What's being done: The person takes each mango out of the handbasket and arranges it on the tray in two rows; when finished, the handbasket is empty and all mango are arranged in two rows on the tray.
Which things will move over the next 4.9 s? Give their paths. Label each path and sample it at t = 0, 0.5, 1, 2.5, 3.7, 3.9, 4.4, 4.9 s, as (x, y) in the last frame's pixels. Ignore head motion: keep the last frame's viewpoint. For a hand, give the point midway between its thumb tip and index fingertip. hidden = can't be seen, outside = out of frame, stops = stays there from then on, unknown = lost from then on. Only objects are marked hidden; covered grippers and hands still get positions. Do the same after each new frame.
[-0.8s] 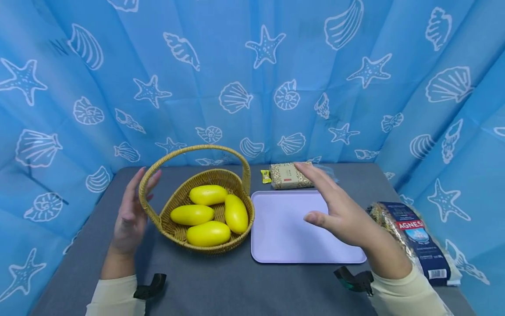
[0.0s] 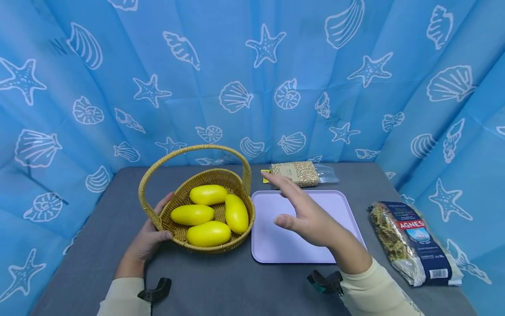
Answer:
yellow mango: (209, 233) (209, 233) (209, 233) (203, 226) (250, 207) (257, 204) (275, 197) (285, 202)
right hand: (272, 191) (243, 192) (211, 210) (207, 225) (254, 208) (261, 205) (279, 197) (287, 201)

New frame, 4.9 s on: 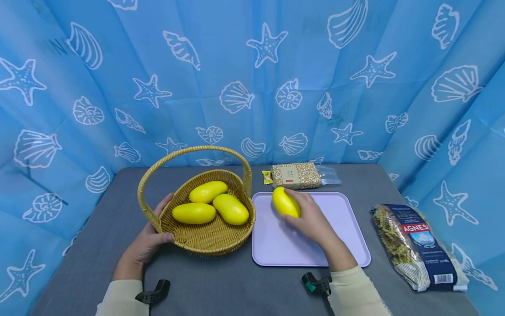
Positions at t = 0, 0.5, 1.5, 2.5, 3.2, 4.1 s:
right hand: (289, 202) (287, 203) (288, 202) (295, 187) (289, 188) (225, 204)

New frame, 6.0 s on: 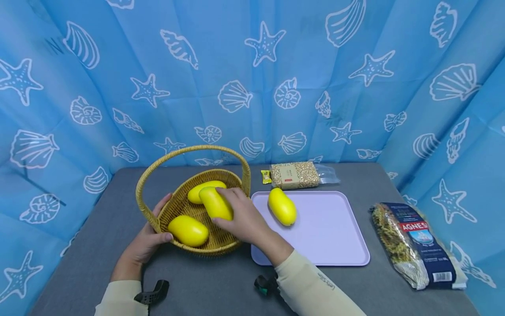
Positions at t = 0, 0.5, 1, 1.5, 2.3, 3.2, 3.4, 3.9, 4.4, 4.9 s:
yellow mango: (216, 205) (219, 206) (233, 209) (266, 207) (305, 196) (312, 203) stops
right hand: (219, 204) (223, 205) (238, 210) (272, 208) (310, 194) (317, 201) stops

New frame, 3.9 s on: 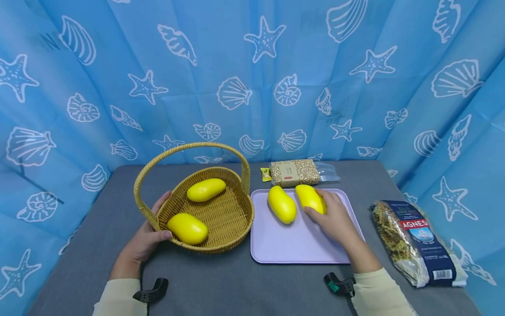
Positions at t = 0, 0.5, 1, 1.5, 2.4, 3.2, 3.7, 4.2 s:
right hand: (316, 198) (316, 198) (316, 198) (318, 197) (319, 184) (287, 196) (246, 193) (216, 187)

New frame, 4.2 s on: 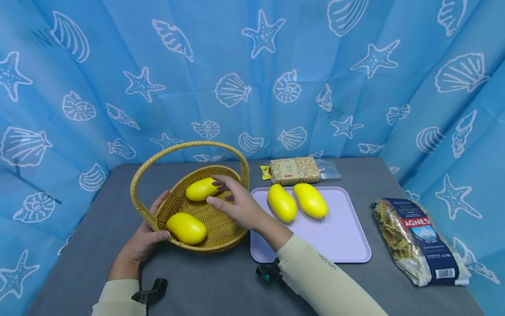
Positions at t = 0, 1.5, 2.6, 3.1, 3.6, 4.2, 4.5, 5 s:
yellow mango: (204, 189) (205, 207) (201, 208) (198, 197) (203, 194) (224, 205) (236, 212) (254, 225)
right hand: (214, 186) (204, 205) (204, 205) (202, 196) (206, 192) (227, 205) (240, 213) (258, 225)

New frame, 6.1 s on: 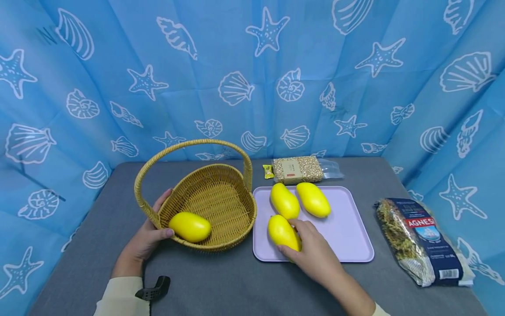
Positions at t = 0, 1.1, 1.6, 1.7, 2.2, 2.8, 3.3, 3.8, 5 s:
right hand: (289, 236) (288, 235) (288, 236) (288, 236) (291, 230) (284, 218) (246, 218) (209, 215) (196, 228)

